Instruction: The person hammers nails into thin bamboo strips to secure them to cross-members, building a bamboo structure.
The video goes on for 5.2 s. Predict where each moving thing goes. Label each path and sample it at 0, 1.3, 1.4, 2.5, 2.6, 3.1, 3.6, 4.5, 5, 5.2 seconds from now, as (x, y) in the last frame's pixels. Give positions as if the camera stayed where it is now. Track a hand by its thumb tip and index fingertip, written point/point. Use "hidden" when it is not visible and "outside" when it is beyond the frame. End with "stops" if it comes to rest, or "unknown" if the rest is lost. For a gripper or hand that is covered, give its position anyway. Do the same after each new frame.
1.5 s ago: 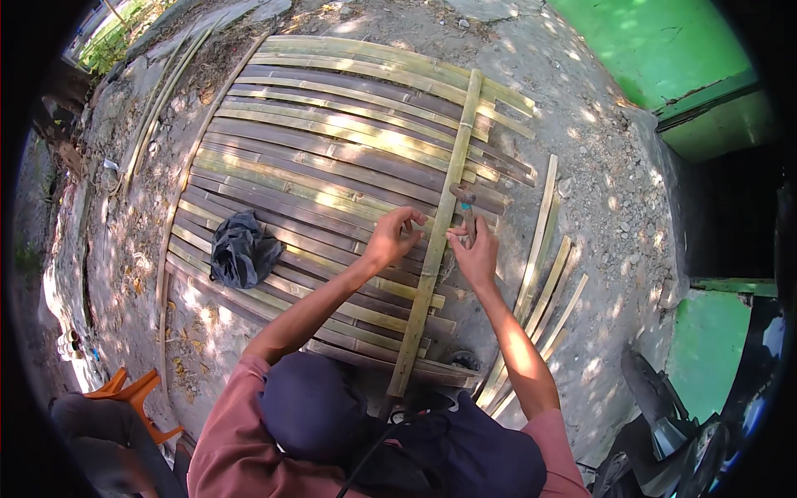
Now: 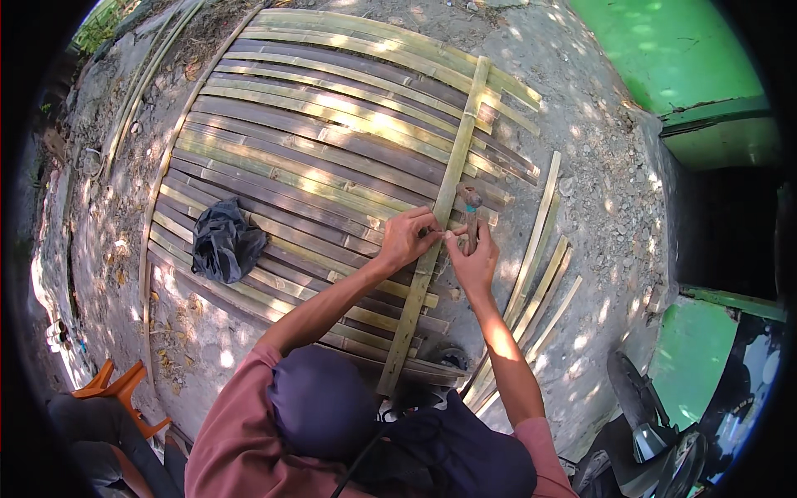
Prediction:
hammer with teal-banded handle: (472, 224) (459, 259) (460, 259) (461, 254) (480, 257) (488, 269) (466, 266) (459, 256) (458, 255) (494, 273)
right hand: (450, 234)/(465, 229) (462, 268)/(468, 253) (457, 269)/(463, 255) (457, 264)/(463, 248) (470, 263)/(477, 244) (481, 275)/(481, 262) (458, 276)/(467, 253) (458, 268)/(467, 247) (457, 269)/(467, 245) (474, 278)/(486, 254)

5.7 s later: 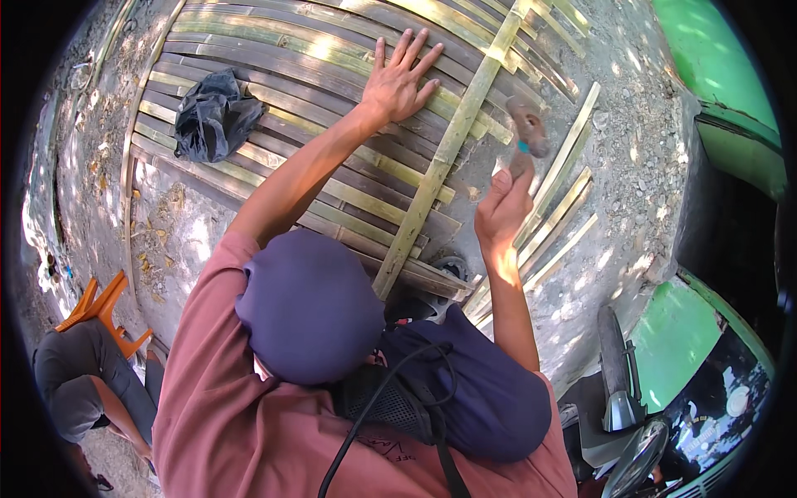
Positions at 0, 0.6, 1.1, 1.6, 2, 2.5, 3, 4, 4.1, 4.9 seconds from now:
hammer with teal-banded handle: (519, 164) (490, 147) (487, 145) (503, 149) (533, 132) (498, 149) (511, 142) (493, 148) (504, 137) (502, 120)
right hand: (503, 169)/(523, 144) (485, 162)/(494, 146) (482, 162)/(492, 141) (499, 158)/(501, 142) (516, 147)/(523, 130) (495, 165)/(501, 148) (506, 154)/(505, 135) (489, 154)/(486, 150) (502, 142)/(493, 137) (514, 130)/(509, 123)

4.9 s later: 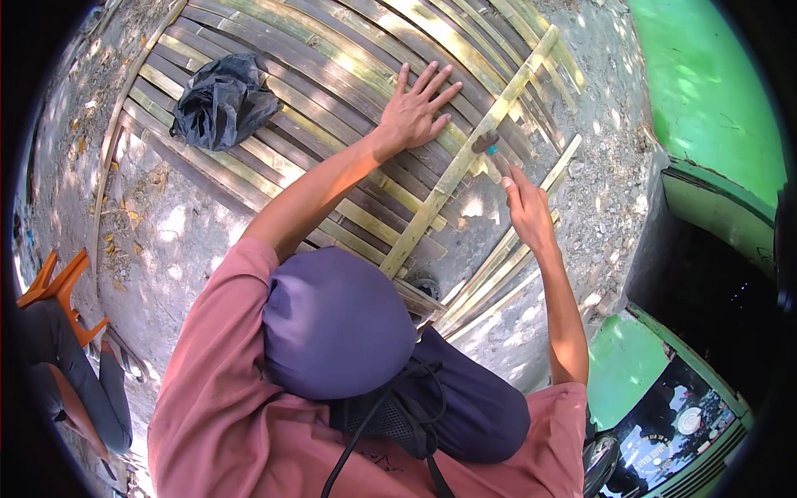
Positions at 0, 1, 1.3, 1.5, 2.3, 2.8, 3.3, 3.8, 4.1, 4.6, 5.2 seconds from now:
hammer with teal-banded handle: (502, 164) (551, 211) (505, 181) (574, 218) (498, 205) (484, 244) (489, 217) (532, 187) (483, 199) (473, 193) (474, 198)
right hand: (513, 175)/(506, 167) (532, 209)/(528, 204) (495, 194)/(495, 202) (549, 203)/(535, 201) (491, 212)/(486, 220) (481, 247)/(470, 254) (486, 228)/(484, 225) (522, 196)/(521, 193) (476, 206)/(476, 210) (462, 202)/(468, 204) (468, 211)/(473, 212)

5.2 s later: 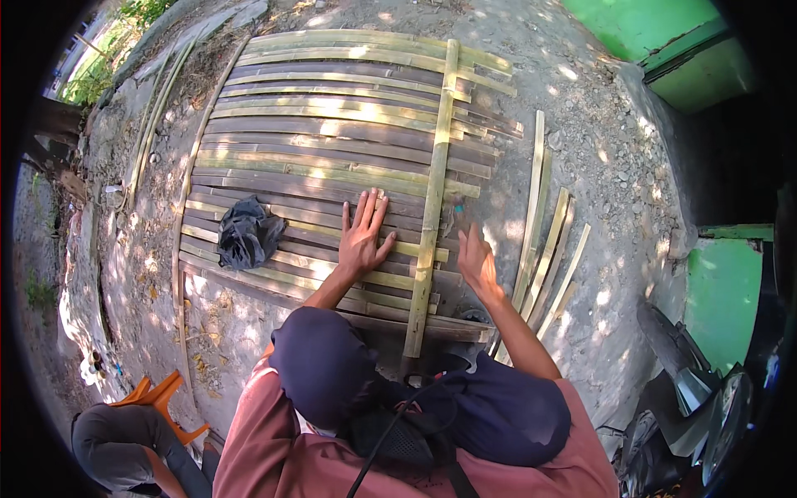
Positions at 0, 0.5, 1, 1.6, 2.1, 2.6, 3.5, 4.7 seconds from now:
hammer with teal-banded handle: (462, 220) (513, 272) (516, 285) (521, 288) (515, 282) (513, 285) (509, 240) (470, 219)
right hand: (461, 233)/(469, 232) (507, 277)/(507, 281) (512, 289)/(512, 294) (517, 290)/(516, 294) (510, 287)/(510, 293) (508, 288)/(508, 296) (493, 244)/(501, 250) (453, 242)/(465, 236)

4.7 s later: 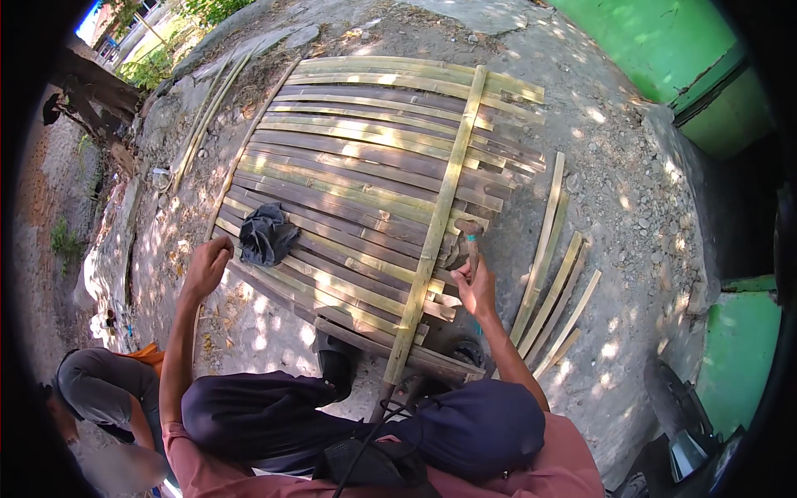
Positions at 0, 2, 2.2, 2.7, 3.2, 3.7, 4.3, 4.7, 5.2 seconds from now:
hammer with teal-banded handle: (473, 254) (455, 293) (457, 299) (465, 301) stops
left hand: (226, 252)/(225, 255) (420, 289)/(415, 283) (423, 294)/(419, 284) (407, 255)/(408, 251) (420, 231)/(424, 224) (430, 239)/(432, 231) (434, 240)/(437, 234) (430, 226)/(431, 220) (433, 241)/(437, 231)
right hand: (454, 275)/(466, 270) (436, 303)/(447, 302) (439, 304)/(448, 305) (448, 307)/(456, 306) stops

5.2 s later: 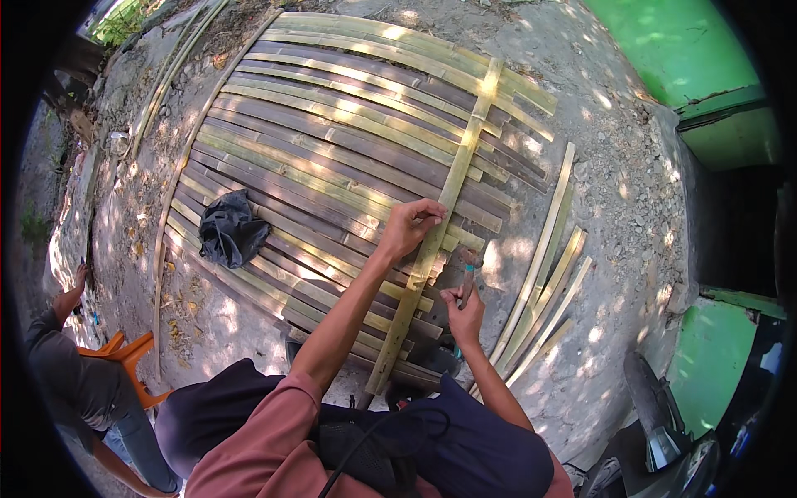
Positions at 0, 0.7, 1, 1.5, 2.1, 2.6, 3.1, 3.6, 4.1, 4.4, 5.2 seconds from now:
hammer with teal-banded handle: (467, 284) (467, 284) (465, 283) (479, 272) (470, 246) (470, 249) (465, 246) (482, 242) (481, 251) (489, 249) (492, 256)
left hand: (438, 221)/(443, 211) (439, 223)/(445, 208) (438, 224)/(441, 205) (441, 223)/(433, 211) (441, 221)/(431, 214) stops
right hand: (446, 291)/(456, 292) (445, 290)/(455, 291) (445, 290)/(455, 290) (473, 279)/(476, 280) (469, 258)/(472, 252) (465, 260)/(470, 248) (467, 259)/(471, 244) (472, 254)/(476, 240) (477, 256)/(477, 250) (476, 256)/(481, 244) (472, 257)/(478, 253)

